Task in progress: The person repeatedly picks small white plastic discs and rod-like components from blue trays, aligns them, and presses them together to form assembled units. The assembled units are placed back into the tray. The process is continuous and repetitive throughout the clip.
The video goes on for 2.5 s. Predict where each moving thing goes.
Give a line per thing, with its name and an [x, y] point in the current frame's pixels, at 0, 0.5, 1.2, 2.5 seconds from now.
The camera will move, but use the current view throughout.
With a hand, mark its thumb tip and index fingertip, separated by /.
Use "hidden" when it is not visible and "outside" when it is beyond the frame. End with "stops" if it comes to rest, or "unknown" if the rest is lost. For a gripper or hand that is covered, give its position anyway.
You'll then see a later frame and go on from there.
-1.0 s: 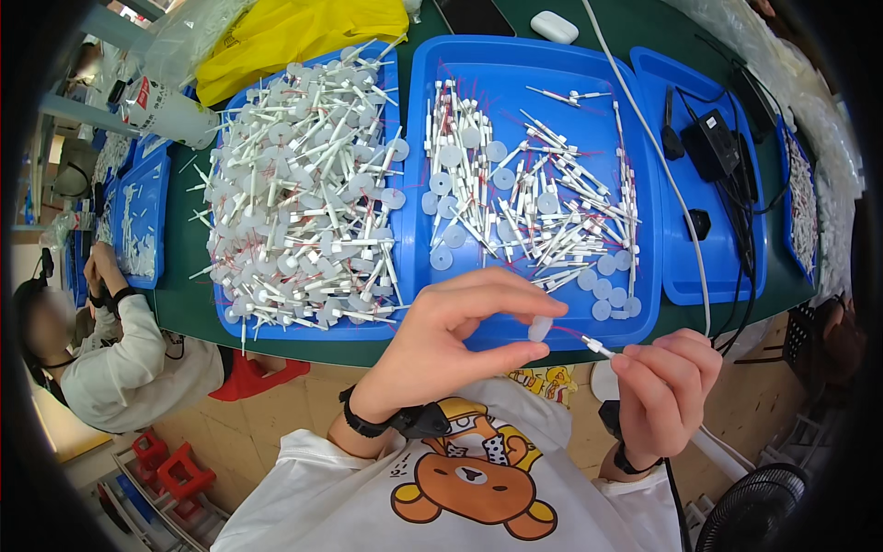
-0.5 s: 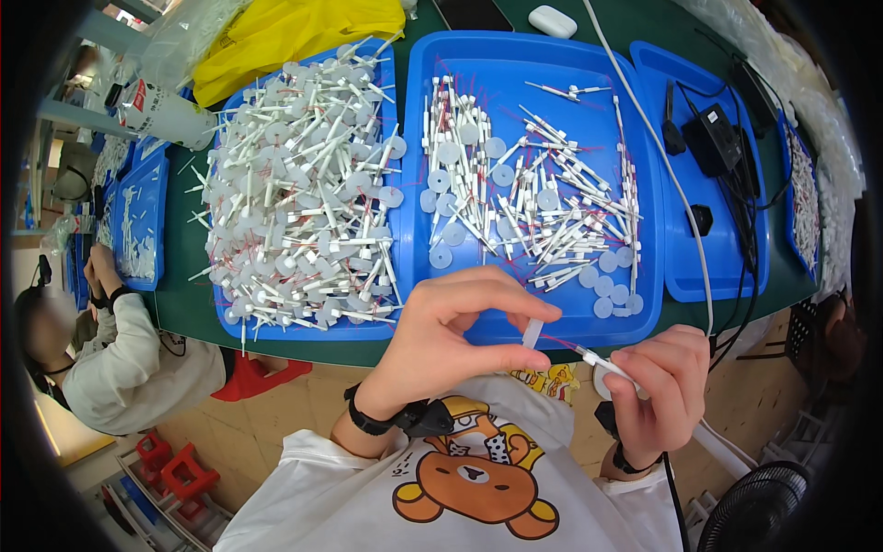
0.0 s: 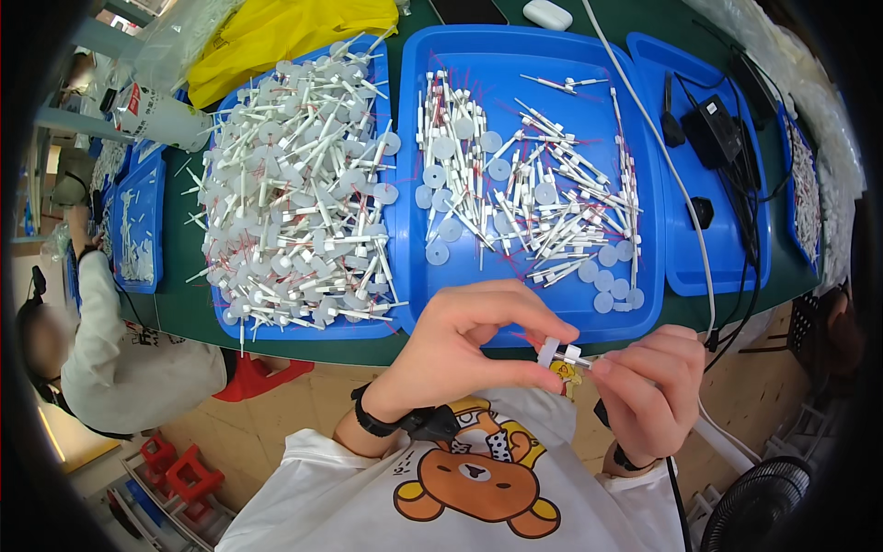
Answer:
small white plastic disc: [548, 352] [548, 372] [462, 362] hidden
white rod with red wire: [582, 360] [570, 371] [495, 364] hidden
left hand: [547, 396]/[563, 332] [548, 393]/[564, 348] [472, 387]/[470, 338] [483, 330]/[488, 314]
right hand: [587, 381]/[594, 357] [562, 379]/[571, 357] [501, 376]/[497, 366] [295, 58]/[307, 37]

